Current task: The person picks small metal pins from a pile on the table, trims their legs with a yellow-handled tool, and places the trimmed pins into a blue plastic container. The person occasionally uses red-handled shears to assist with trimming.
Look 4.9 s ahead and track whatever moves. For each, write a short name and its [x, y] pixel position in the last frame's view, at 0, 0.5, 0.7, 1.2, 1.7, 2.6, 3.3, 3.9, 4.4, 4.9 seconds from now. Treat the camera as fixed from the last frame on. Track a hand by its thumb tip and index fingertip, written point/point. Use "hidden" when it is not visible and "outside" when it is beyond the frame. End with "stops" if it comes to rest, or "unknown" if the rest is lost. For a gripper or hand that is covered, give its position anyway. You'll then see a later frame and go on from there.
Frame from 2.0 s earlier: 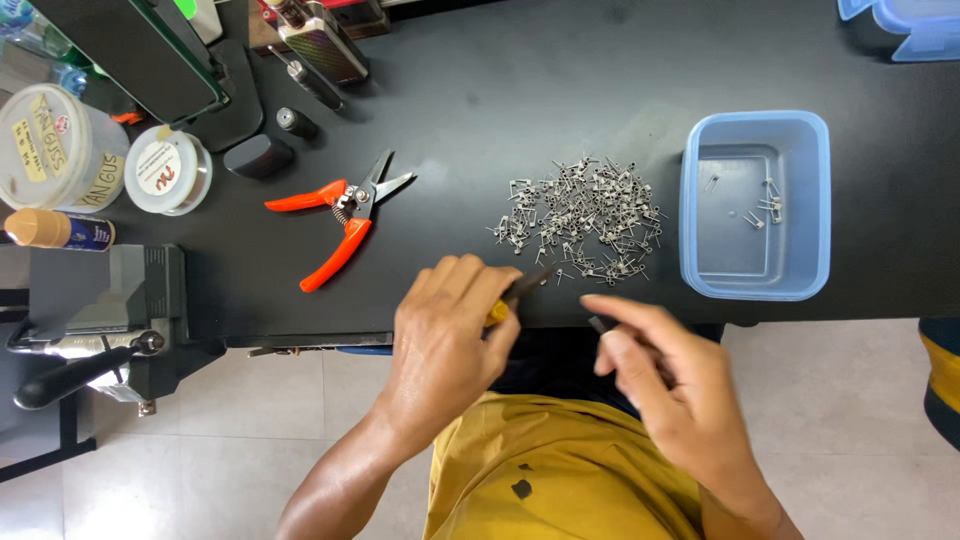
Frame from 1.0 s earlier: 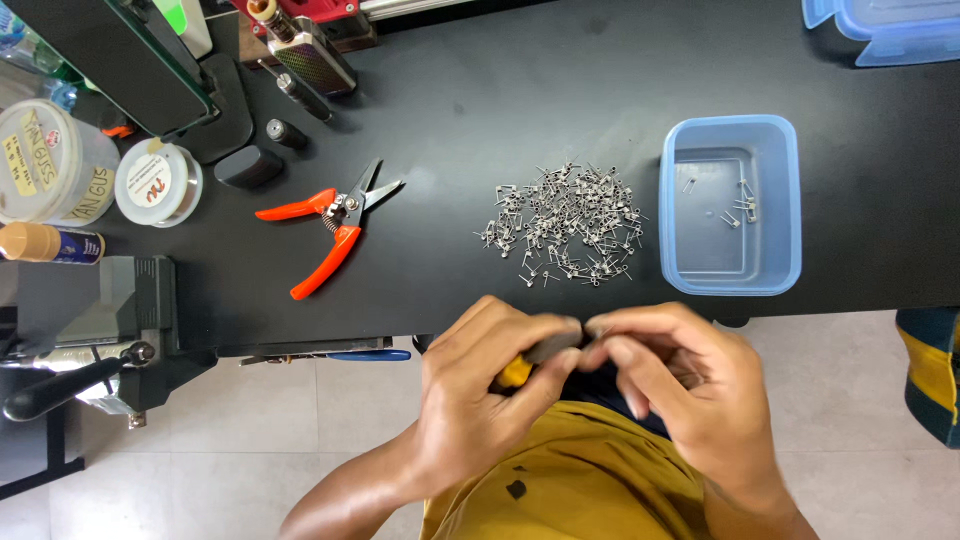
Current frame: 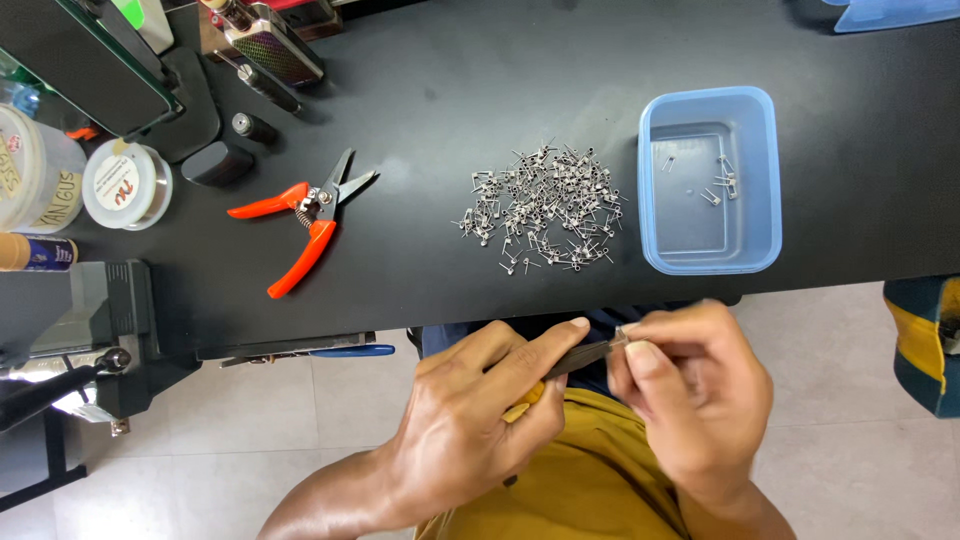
yellow-handled pliers: [546, 381] [539, 368] [554, 374] [560, 384] [557, 371] [484, 303] [534, 347] [539, 381] [534, 378] [563, 372]
black-handled metal rod tool: [652, 359] [647, 360] [637, 367] [656, 386] [669, 376] hidden [644, 351] [669, 375] hidden hidden
small coiled metal pin: [619, 337] [632, 317] [623, 330] [634, 348] [628, 334] [656, 134] stops
small coiled metal pin: hidden hidden hidden hidden hidden hidden [590, 308] [620, 338] stops
left hand: [553, 372]/[576, 324] [545, 359]/[568, 312] [551, 361]/[580, 318] [558, 374]/[591, 334] [543, 351]/[577, 313] [523, 299]/[520, 298] [542, 346]/[557, 296] [552, 379]/[574, 332] [558, 379]/[572, 327] [552, 360]/[585, 320]
right hand: [639, 347]/[635, 341] [658, 340]/[639, 321] [646, 347]/[638, 339] [651, 342]/[641, 357] [640, 343]/[654, 334] [572, 327]/[553, 312] [604, 320]/[612, 310] [639, 343]/[647, 333] [638, 351]/[621, 339] [640, 355]/[632, 344]

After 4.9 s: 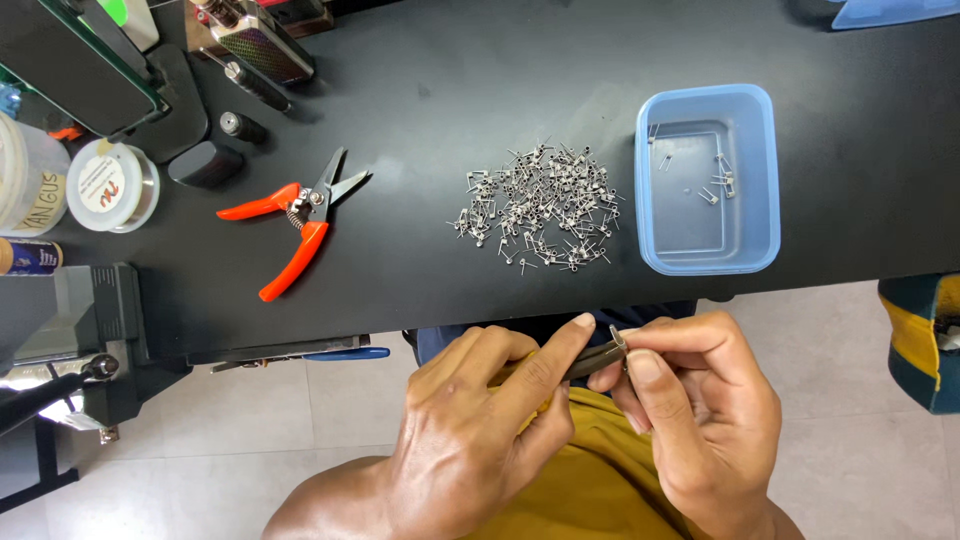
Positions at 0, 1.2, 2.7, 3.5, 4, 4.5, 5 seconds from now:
yellow-handled pliers: [561, 375] [559, 382] hidden hidden hidden [329, 268] [504, 277]
red-handled shears: [306, 208] [306, 208] [522, 358] [635, 372] [638, 379] [344, 224] [345, 221]
black-handled metal rod tool: hidden [679, 402] [646, 341] [675, 360] [685, 367] [712, 297] [590, 307]
small coiled metal pin: [619, 343] [624, 357] [684, 289] [720, 309] [734, 320] hidden hidden
left hand: [550, 363]/[583, 323] [528, 368]/[577, 333] [514, 382]/[553, 324] [653, 411]/[645, 330] [650, 429]/[636, 342] [391, 248]/[326, 233] [491, 280]/[500, 263]
right hand: [639, 357]/[631, 345] [643, 362]/[640, 358] [679, 301]/[678, 315] [714, 320]/[705, 330] [728, 333]/[723, 340] [714, 306]/[717, 263] [591, 312]/[570, 280]

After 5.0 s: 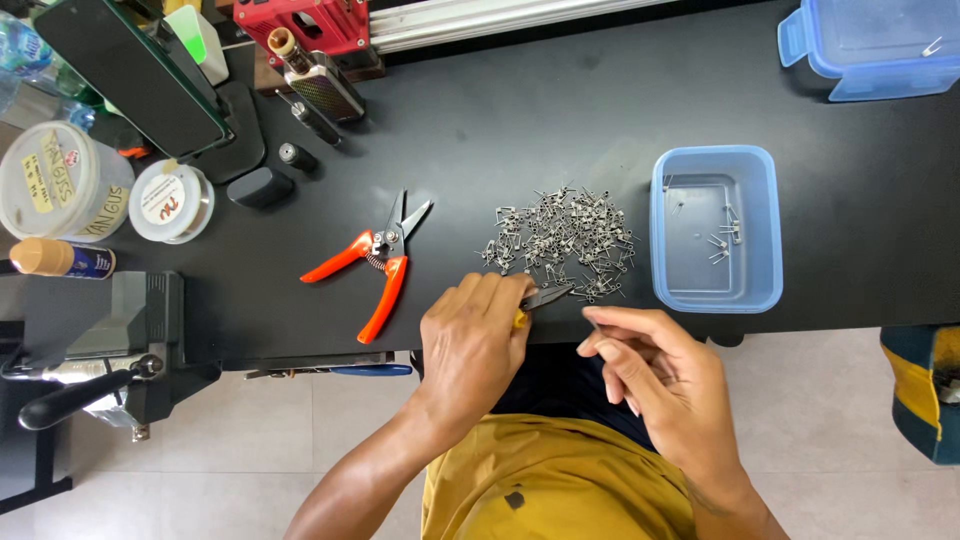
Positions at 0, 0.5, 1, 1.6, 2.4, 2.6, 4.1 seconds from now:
yellow-handled pliers: [526, 307] [506, 398] [538, 352] [577, 382] [572, 393] [578, 392] [533, 345]
black-handled metal rod tool: [606, 339] [615, 404] [671, 365] [691, 392] [655, 386] [658, 384] [706, 350]
small coiled metal pin: hidden [574, 367] [625, 327] [643, 341] [642, 359] [649, 358] [702, 328]
left hand: [514, 309]/[524, 295] [562, 374]/[565, 368] [566, 360]/[562, 330] [584, 381]/[606, 332] [576, 390]/[599, 344] [565, 385]/[601, 348] [543, 332]/[560, 297]
right hand: [606, 344]/[588, 314] [603, 379]/[563, 354] [636, 333]/[629, 315] [653, 351]/[661, 341] [660, 377]/[648, 363] [665, 377]/[659, 367] [714, 338]/[709, 334]

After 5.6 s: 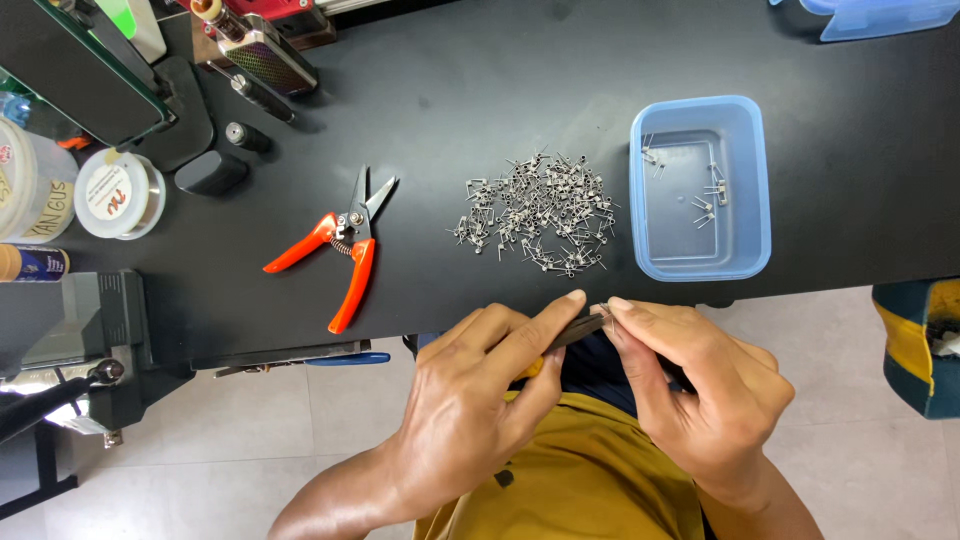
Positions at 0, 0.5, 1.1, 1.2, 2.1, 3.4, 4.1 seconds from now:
yellow-handled pliers: [543, 355] [548, 388] [551, 362] [560, 358] [576, 355] [490, 297] [479, 295]
black-handled metal rod tool: [666, 369] [679, 386] [641, 351] [645, 344] [663, 372] [725, 296] [561, 341]
small coiled metal pin: [605, 312] [624, 340] [624, 314] [630, 311] [639, 327] hidden hidden
left hand: [554, 348]/[573, 297] [564, 382]/[584, 332] [556, 358]/[576, 307] [553, 355]/[579, 310] [558, 345]/[599, 307] [504, 289]/[509, 262] [486, 291]/[486, 276]
right hand: [614, 323]/[628, 311] [639, 350]/[655, 338] [650, 338]/[628, 318] [655, 333]/[635, 318] [657, 326]/[644, 339] [727, 296]/[731, 243] [565, 342]/[541, 286]

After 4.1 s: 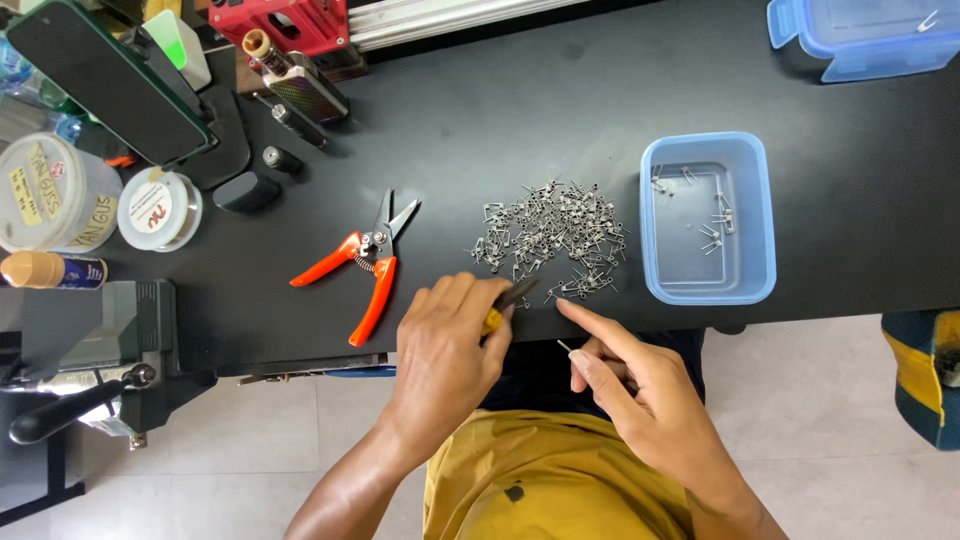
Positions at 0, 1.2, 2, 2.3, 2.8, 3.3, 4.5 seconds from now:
yellow-handled pliers: [498, 310] [548, 369] [553, 399] [553, 383] [573, 386] [574, 391] [509, 336]
black-handled metal rod tool: [576, 357] [664, 382] [665, 409] [647, 383] [641, 382] [662, 403] [605, 372]
small coiled metal pin: hidden [607, 329] [627, 369] [631, 342] [628, 355] [639, 359] hidden
left hand: [505, 307]/[505, 293] [556, 364]/[579, 315] [565, 387]/[594, 347] [557, 382]/[576, 335] [567, 373]/[597, 338] [560, 377]/[595, 341] [545, 313]/[543, 310]
right hand: [580, 359]/[557, 304] [622, 342]/[628, 335] [645, 369]/[638, 379] [650, 363]/[630, 347] [643, 366]/[641, 367] [655, 359]/[643, 366] [591, 339]/[558, 311]

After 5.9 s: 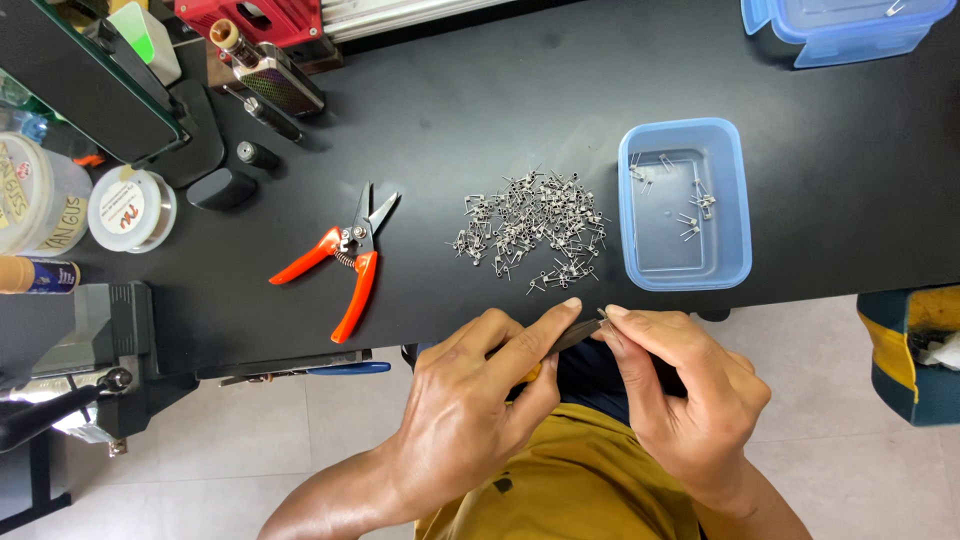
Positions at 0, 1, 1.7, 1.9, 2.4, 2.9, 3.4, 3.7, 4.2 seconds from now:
yellow-handled pliers: [542, 360] [540, 370] [564, 368] [559, 383] [553, 386] [562, 376] [494, 315] [333, 268] [414, 358]
red-handled shears: [351, 245] [351, 245] [351, 245] [351, 245] [351, 245] [351, 245] [351, 245] [351, 245] [404, 299]
black-handled metal rod tool: [660, 370] [620, 360] [631, 364] [643, 390] [654, 389] [683, 392] [698, 325] [728, 362] [697, 367]
small coiled metal pin: [605, 318] [608, 331] [621, 334] [624, 337] [640, 353] [630, 345] [691, 299] [752, 312] [746, 328]
left hand: [548, 353]/[569, 305] [555, 365]/[569, 317] [557, 355]/[588, 316] [567, 375]/[595, 328] [545, 372]/[582, 335] [546, 359]/[581, 325] [505, 301]/[515, 276] [396, 276]/[312, 211] [326, 326]/[444, 283]
right hand: [617, 333]/[623, 322] [623, 346]/[612, 335] [635, 348]/[632, 347] [641, 351]/[642, 355] [650, 341]/[634, 361] [646, 348]/[645, 350] [708, 301]/[701, 312] [750, 325]/[751, 335] [729, 336]/[729, 338]

